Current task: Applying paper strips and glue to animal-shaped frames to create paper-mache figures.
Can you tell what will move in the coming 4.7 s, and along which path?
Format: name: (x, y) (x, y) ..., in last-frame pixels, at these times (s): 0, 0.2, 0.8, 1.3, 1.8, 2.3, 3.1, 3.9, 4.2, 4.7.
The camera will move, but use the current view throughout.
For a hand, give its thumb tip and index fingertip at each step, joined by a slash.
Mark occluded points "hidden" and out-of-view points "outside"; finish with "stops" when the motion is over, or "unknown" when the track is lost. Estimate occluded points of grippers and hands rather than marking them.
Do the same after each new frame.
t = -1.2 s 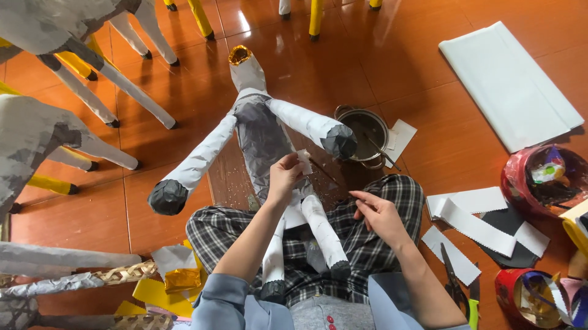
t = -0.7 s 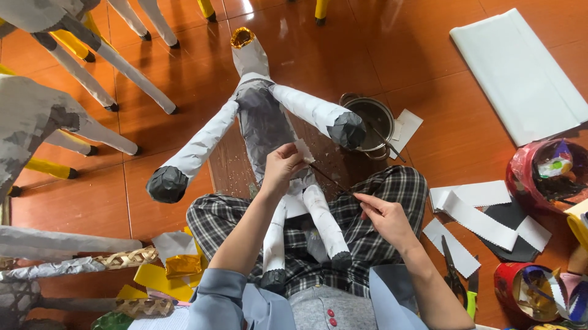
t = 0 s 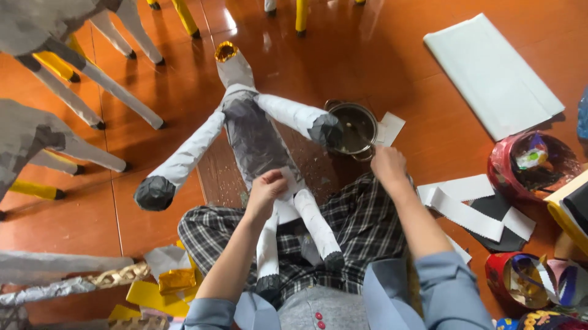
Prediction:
white and grey paper-mache horse with gold muzzle: (256, 142) (256, 142) (256, 142) (256, 142) (256, 142) (256, 142) (256, 142) (259, 143) (221, 87) (234, 68)
small white paper piece: (288, 182) (285, 185) (290, 193) (301, 201) (304, 202) (297, 202) hidden hidden hidden hidden
thin dark glue brush: (364, 138) (365, 143) (368, 163) stops
left hand: (288, 182)/(286, 171) (285, 186)/(282, 177) (279, 194)/(279, 191) (294, 207)/(298, 200) (297, 210)/(302, 202) (291, 211)/(300, 196) (286, 208)/(294, 198) (200, 119)/(198, 113) (207, 168)/(149, 102) (247, 160)/(231, 145)
right hand: (377, 157)/(376, 155) (366, 159)/(361, 142) (293, 184)/(292, 183) (306, 197)/(308, 199) (309, 200)/(312, 203) (300, 199)/(308, 199) (301, 198)/(309, 196) (290, 82)/(274, 97) (299, 92)/(288, 44) (284, 136)/(286, 111)

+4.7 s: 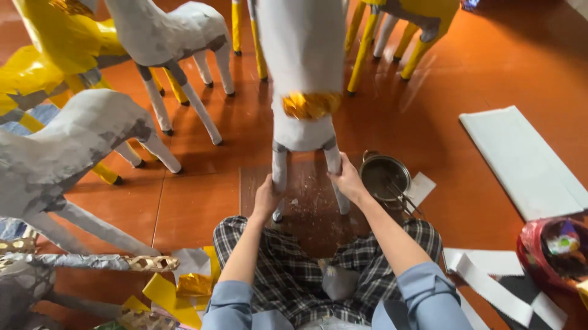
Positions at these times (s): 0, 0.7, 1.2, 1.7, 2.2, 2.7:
white and grey paper-mache horse with gold muzzle: (305, 115) (295, 127) stops
left hand: (286, 194)/(276, 179) (275, 172)/(274, 162) (287, 124)/(290, 126) (290, 118)/(286, 122) (289, 117)/(293, 125) (291, 110)/(295, 127)
right hand: (327, 175)/(331, 156) (333, 159)/(336, 138) (306, 114)/(338, 71) (302, 113)/(334, 69) (296, 114)/(331, 72) (313, 129)/(348, 80)

